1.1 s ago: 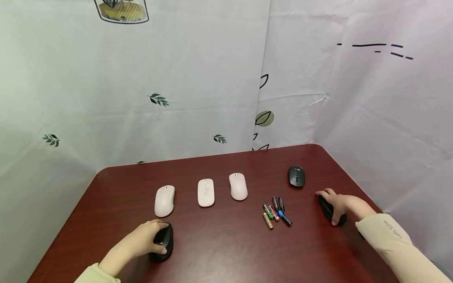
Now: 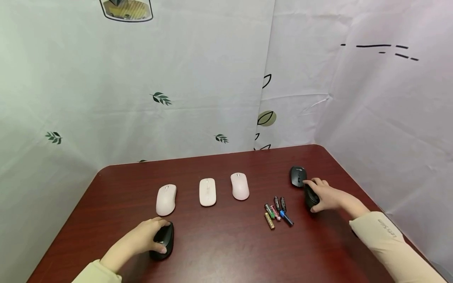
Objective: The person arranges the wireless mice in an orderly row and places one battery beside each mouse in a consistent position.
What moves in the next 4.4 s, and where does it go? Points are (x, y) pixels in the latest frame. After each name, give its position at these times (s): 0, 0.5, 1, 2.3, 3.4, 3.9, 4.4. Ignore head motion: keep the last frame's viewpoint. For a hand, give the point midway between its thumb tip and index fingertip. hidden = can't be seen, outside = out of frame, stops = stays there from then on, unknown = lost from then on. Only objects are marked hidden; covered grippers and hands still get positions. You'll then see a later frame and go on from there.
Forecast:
black wireless mouse: (312, 197) (286, 189) (257, 191) (207, 225) (207, 232) (208, 231) (211, 230)
right hand: (306, 198) (279, 186) (248, 191) (197, 232) (196, 240) (197, 231) (243, 174)

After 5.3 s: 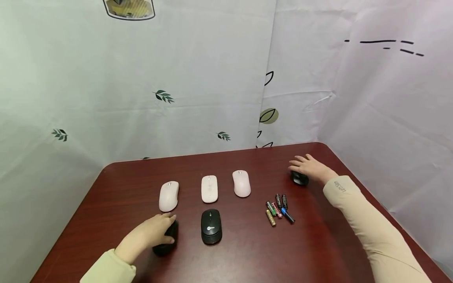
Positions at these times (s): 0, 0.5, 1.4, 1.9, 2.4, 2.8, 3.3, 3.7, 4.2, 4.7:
black wireless mouse: (299, 177) (300, 178) (278, 165) (265, 162) (257, 181) (247, 194) (247, 218) stops
left hand: (173, 230) (210, 223) (213, 229) stops
right hand: (296, 170) (295, 177) (273, 167) (257, 162) (243, 173) (234, 186) (232, 206) (235, 210) stops

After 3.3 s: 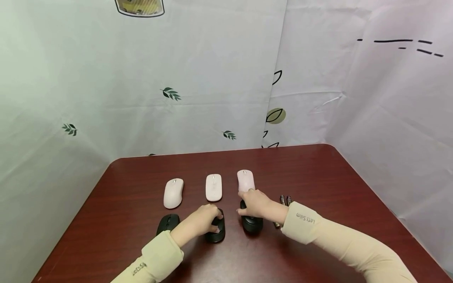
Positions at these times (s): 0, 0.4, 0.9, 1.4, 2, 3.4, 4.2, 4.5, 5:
left hand: (216, 229) (216, 228) (215, 230) (216, 229) (218, 232) (266, 203) (279, 217) (276, 214) (271, 207)
right hand: (236, 205) (238, 210) (239, 212) (238, 213) (251, 190) (286, 196) (291, 187) (291, 187) (287, 185)

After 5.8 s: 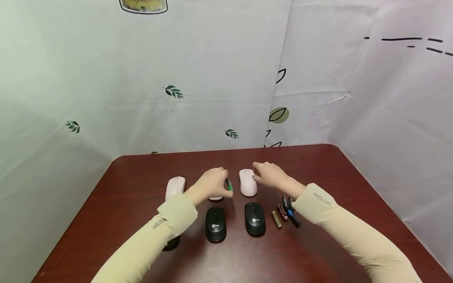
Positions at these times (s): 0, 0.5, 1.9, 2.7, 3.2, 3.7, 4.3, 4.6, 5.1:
green battery: (229, 185) (195, 190) (162, 191) stops
left hand: (223, 190) (188, 195) (156, 195) (158, 193) (156, 193) (160, 185) (211, 184) (246, 195) (274, 217)
right hand: (252, 178) (215, 180) (167, 195) (167, 196) (169, 181) (219, 162) (257, 160) (267, 160) (274, 166)

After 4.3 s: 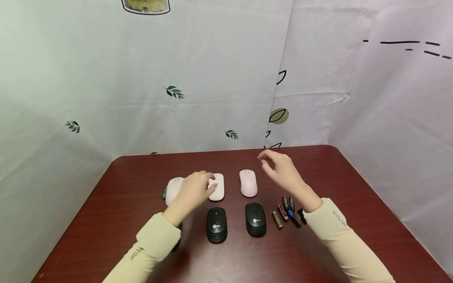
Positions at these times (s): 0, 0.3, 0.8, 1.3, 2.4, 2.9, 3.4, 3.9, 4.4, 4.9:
gold battery: (277, 219) (277, 219) (277, 219) hidden (267, 213) (252, 214) (231, 208) (213, 200) (205, 191) (205, 186)
left hand: (212, 185) (248, 195) (275, 217) (280, 222) (265, 217) (249, 217) (227, 212) (208, 205) (201, 197) (200, 192)
right hand: (258, 161) (269, 160) (275, 166) (275, 166) (255, 163) (239, 171) (221, 180) (213, 186) stops

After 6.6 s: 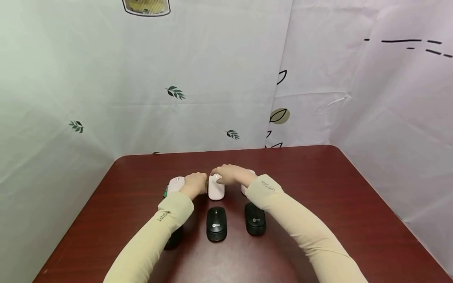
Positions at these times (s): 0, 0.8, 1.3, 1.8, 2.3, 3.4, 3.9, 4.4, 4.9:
red battery: (283, 213) (283, 213) (283, 213) (283, 213) hidden hidden (269, 205) (257, 196) hidden
left hand: (199, 188) (226, 186) (266, 204) (280, 212) (285, 213) (279, 213) (266, 211) (252, 200) (236, 187)
right hand: (210, 180) (239, 164) (262, 161) (278, 166) (282, 166) (269, 172) (248, 180) (246, 181) (244, 185)

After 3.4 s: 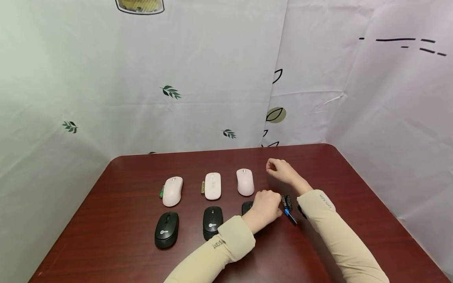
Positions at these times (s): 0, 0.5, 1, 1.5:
red battery: hidden (265, 205) (253, 196) hidden
left hand: (275, 212) (262, 210) (248, 200) (232, 186)
right hand: (265, 171) (245, 179) (242, 180) (241, 184)

